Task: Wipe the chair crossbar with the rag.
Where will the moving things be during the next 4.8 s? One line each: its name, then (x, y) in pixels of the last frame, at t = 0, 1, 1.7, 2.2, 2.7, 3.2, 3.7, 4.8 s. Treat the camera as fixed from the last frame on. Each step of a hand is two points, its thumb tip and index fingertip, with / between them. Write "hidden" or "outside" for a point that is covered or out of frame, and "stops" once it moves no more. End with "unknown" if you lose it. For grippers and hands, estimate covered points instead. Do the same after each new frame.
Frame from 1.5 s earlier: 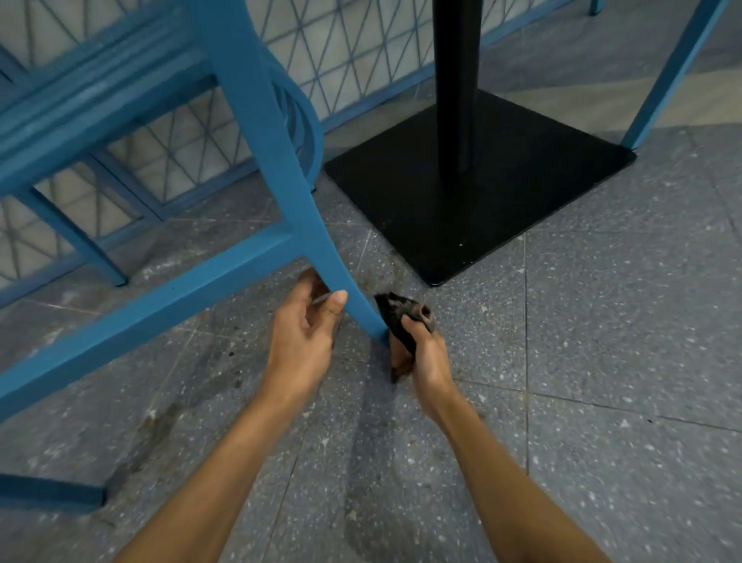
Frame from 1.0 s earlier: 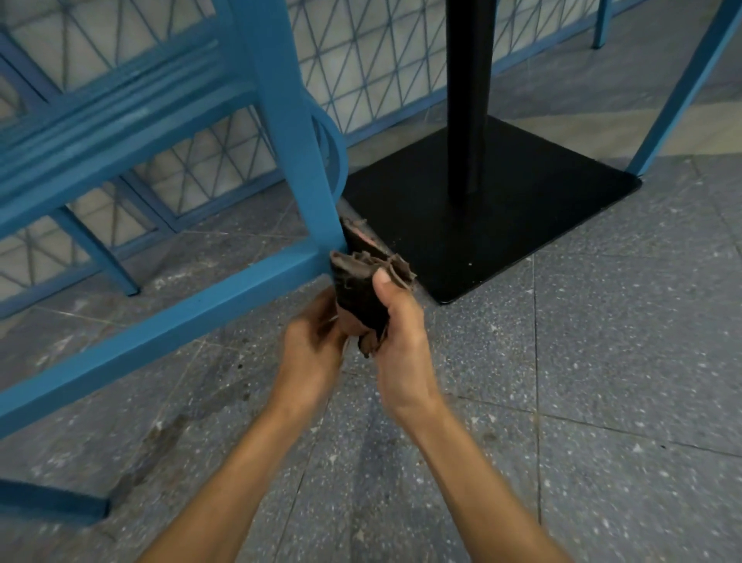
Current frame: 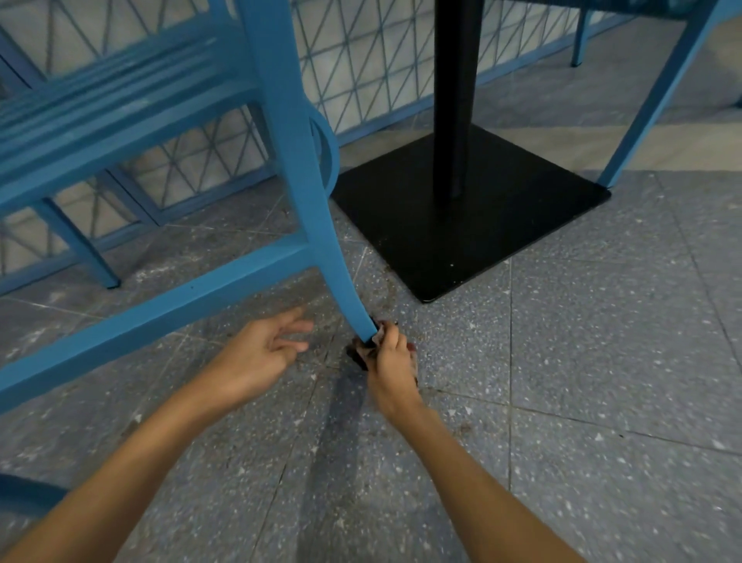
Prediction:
brown and red patterned rag: (373, 349) (272, 256) (296, 250) (314, 190) (253, 219) (163, 307) (190, 287) (312, 259)
blue slatted metal chair: (162, 122) (162, 122) (154, 151) (156, 154) (152, 140) (107, 129) (107, 131) (72, 130)
left hand: (295, 347)/(305, 304) (22, 353)/(34, 313) (18, 385)/(18, 369) (98, 354)/(79, 351) (136, 301)/(127, 304) outside outside (194, 108)/(188, 144)
right hand: (365, 352)/(381, 321) (194, 290)/(171, 267) (240, 294)/(231, 266) (261, 238)/(280, 226) (217, 256)/(207, 239) (134, 340)/(97, 312) (185, 324)/(140, 306) (282, 218)/(282, 180)

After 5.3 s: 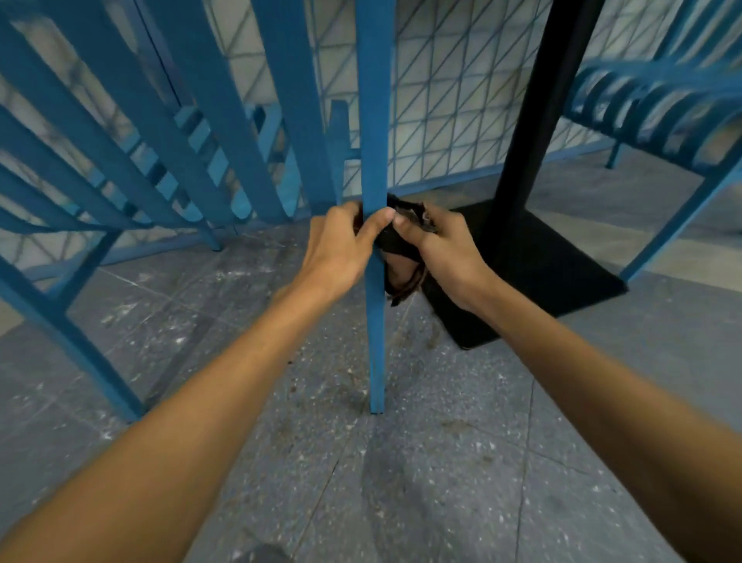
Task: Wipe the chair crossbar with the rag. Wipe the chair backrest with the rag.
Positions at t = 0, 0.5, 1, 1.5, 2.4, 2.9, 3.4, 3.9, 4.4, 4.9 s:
brown and red patterned rag: (402, 251) (378, 345) (384, 325) (377, 353) (395, 373) (374, 399) (372, 405) (407, 374) (383, 394) (383, 390)
left hand: (389, 205)/(379, 216) (392, 228)/(392, 227) (394, 228)/(390, 232) (395, 237)/(387, 241) (382, 326)/(373, 296) (385, 335)/(370, 298) (384, 336)/(370, 300) (382, 331)/(373, 304) (358, 303)/(370, 303) (330, 326)/(338, 336)
right hand: (391, 217)/(387, 215) (367, 342)/(384, 311) (379, 307)/(380, 296) (367, 342)/(374, 325) (386, 366)/(396, 359) (373, 394)/(378, 372) (360, 409)/(376, 381) (404, 378)/(411, 354) (382, 389)/(384, 377) (382, 387)/(386, 360)

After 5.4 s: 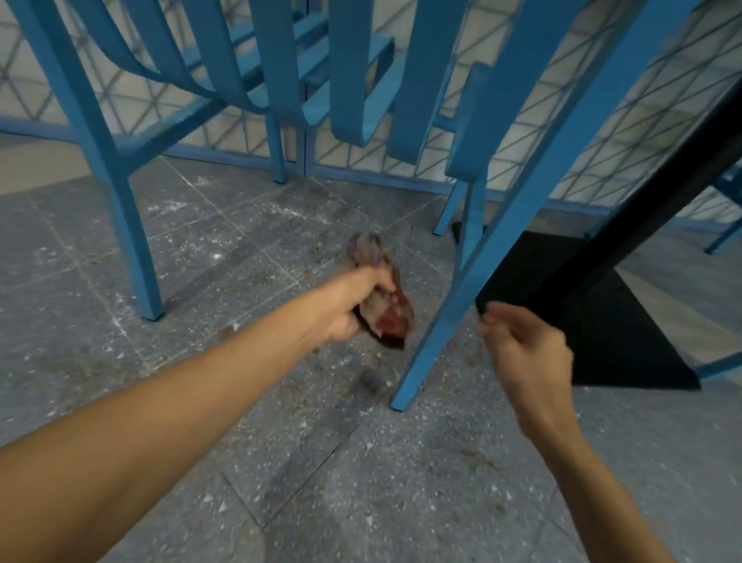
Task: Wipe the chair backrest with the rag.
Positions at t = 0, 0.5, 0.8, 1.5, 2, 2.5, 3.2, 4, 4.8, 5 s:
brown and red patterned rag: (383, 297) (429, 320) (436, 295) (421, 321) (400, 386) (469, 242) (414, 364) (414, 364) (420, 357) (470, 281)
left hand: (395, 290)/(400, 281) (431, 335)/(436, 311) (442, 304)/(447, 292) (422, 345)/(437, 318) (398, 395)/(406, 380) (477, 284)/(464, 240) (431, 368)/(429, 341) (429, 364)/(424, 336) (439, 366)/(429, 331) (487, 294)/(472, 245)
right hand: (490, 318)/(484, 298) (490, 254)/(476, 256) (486, 251)/(477, 253) (484, 252)/(479, 249) (487, 255)/(481, 248) (489, 257)/(483, 247) (487, 258)/(483, 248) (486, 259)/(482, 248) (487, 255)/(482, 249) (488, 244)/(490, 231)

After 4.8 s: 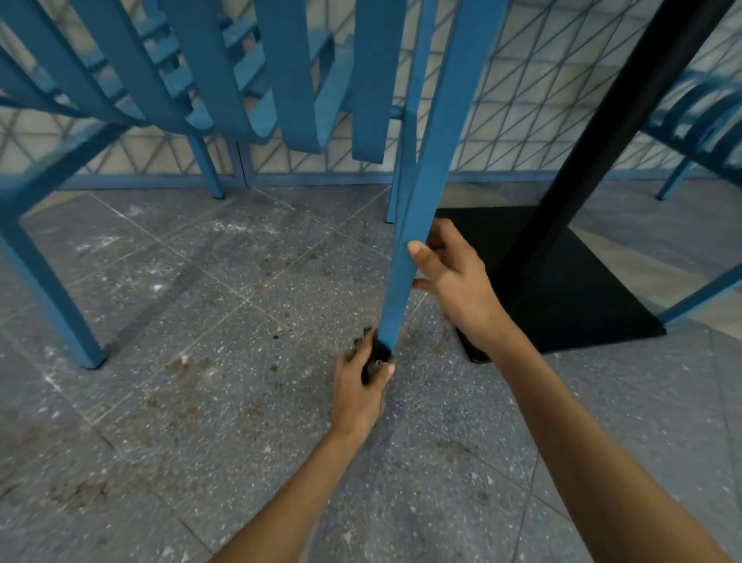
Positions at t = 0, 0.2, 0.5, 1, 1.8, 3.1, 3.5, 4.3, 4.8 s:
brown and red patterned rag: (373, 356) (397, 270) (387, 280) (400, 282) (270, 280) (205, 181) (184, 204) outside outside
blue slatted metal chair: (261, 81) (261, 81) (261, 71) (281, 58) (197, 21) (124, 42) (51, 42) outside outside
left hand: (394, 363)/(379, 328) (417, 281)/(392, 232) (406, 283)/(389, 231) (402, 270)/(420, 241) (249, 185)/(281, 196) outside outside outside outside
right hand: (409, 240)/(406, 235) (403, 228)/(409, 214) (395, 220)/(421, 201) (435, 233)/(444, 224) (242, 238)/(266, 225) (212, 150)/(228, 148) (189, 163)/(197, 155) outside outside

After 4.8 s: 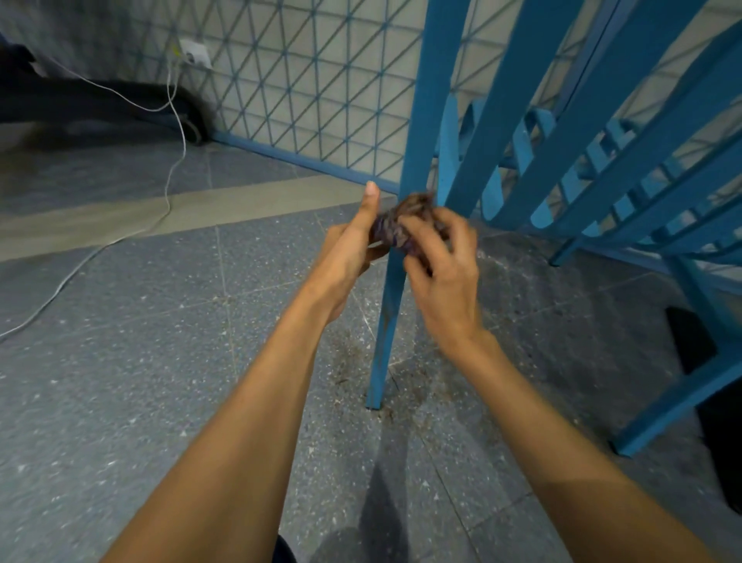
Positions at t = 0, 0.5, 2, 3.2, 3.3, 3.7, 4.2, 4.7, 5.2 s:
brown and red patterned rag: (408, 225) (402, 216) (393, 296) (390, 336) (393, 328) (380, 376) (375, 376) (381, 337) (388, 314)
left hand: (376, 185)/(409, 224) (374, 188)/(408, 215) (391, 213)/(423, 238) (377, 290)/(393, 297) (379, 291)/(394, 298) (381, 285)/(393, 299) (381, 278)/(389, 300) (373, 281)/(382, 306) (377, 294)/(380, 315)
right hand: (411, 254)/(405, 218) (407, 238)/(406, 202) (389, 316)/(388, 280) (405, 316)/(408, 296) (401, 314)/(418, 290) (386, 362)/(401, 331) (366, 381)/(399, 352) (381, 334)/(400, 310) (379, 316)/(406, 286)

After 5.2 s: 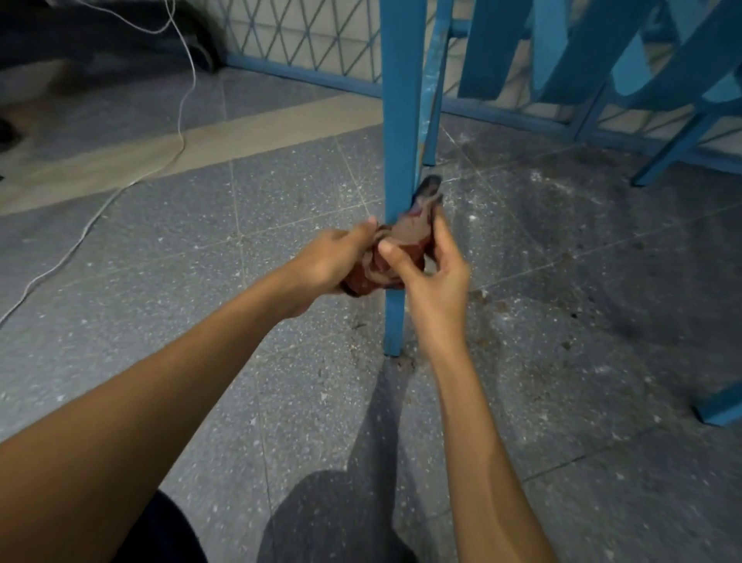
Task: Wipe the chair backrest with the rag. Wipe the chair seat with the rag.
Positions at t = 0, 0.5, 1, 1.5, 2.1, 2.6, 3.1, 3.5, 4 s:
brown and red patterned rag: (394, 247) (382, 321) (379, 333) (403, 350) (373, 352) (371, 256) (385, 345) (385, 357) (377, 315)
left hand: (379, 220)/(387, 249) (376, 238)/(392, 257) (366, 241)/(391, 255) (353, 330)/(362, 354) (375, 341)/(353, 328) (375, 249)/(375, 220) (376, 325)/(378, 329) (376, 345)/(366, 335) (385, 316)/(392, 294)
right hand: (380, 249)/(420, 209) (371, 323)/(396, 303) (368, 337)/(400, 310) (398, 344)/(423, 345) (410, 302)/(397, 279) (387, 231)/(393, 220) (396, 238)/(397, 228) stops

